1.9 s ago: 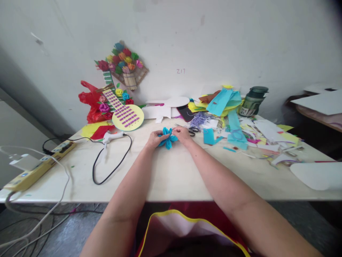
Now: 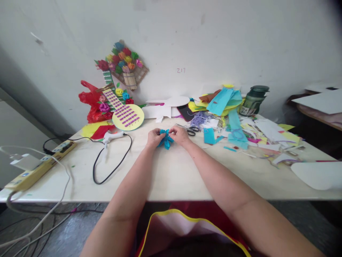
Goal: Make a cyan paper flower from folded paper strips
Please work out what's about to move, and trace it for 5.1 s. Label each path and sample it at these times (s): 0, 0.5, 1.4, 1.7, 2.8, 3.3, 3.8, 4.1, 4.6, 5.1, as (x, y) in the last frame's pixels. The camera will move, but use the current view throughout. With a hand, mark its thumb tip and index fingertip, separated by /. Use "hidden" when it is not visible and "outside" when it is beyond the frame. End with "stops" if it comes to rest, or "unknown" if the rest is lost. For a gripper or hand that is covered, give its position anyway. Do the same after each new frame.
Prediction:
left hand: (166, 134)/(163, 135) (167, 135)/(165, 135) (165, 135)/(164, 134) (165, 136)/(167, 128) (169, 136)/(168, 136) (166, 136)/(168, 137) (169, 137)/(168, 136) (171, 137)/(170, 136) (172, 140)/(172, 138) (172, 139)/(173, 138)
right hand: (170, 134)/(169, 133) (171, 134)/(169, 130) (170, 135)/(167, 133) (170, 135)/(168, 134) (169, 133)/(166, 132) (169, 133)/(167, 133) (170, 132)/(167, 129) (173, 131)/(171, 129) (173, 137)/(176, 138) (173, 138)/(173, 138)

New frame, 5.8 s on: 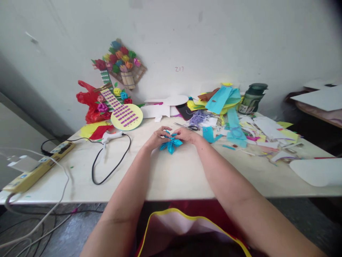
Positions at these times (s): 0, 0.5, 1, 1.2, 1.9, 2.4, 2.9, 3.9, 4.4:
cyan paper flower: (171, 141) (171, 140) (170, 141) (171, 140) (171, 137) (169, 136) (169, 135) (169, 132) (168, 132)
left hand: (171, 140)/(172, 139) (173, 140)/(172, 139) (172, 140)/(170, 140) (172, 139)/(170, 139) (171, 137)/(167, 124) (169, 138)/(167, 138) (169, 136)/(168, 135) (169, 135)/(168, 132) (168, 133)/(167, 131)
right hand: (172, 138)/(173, 140) (173, 137)/(175, 139) (171, 138)/(172, 139) (171, 137)/(172, 139) (172, 135)/(174, 137) (172, 135)/(172, 136) (171, 132)/(172, 135) (171, 131)/(172, 132) (175, 126)/(174, 126)

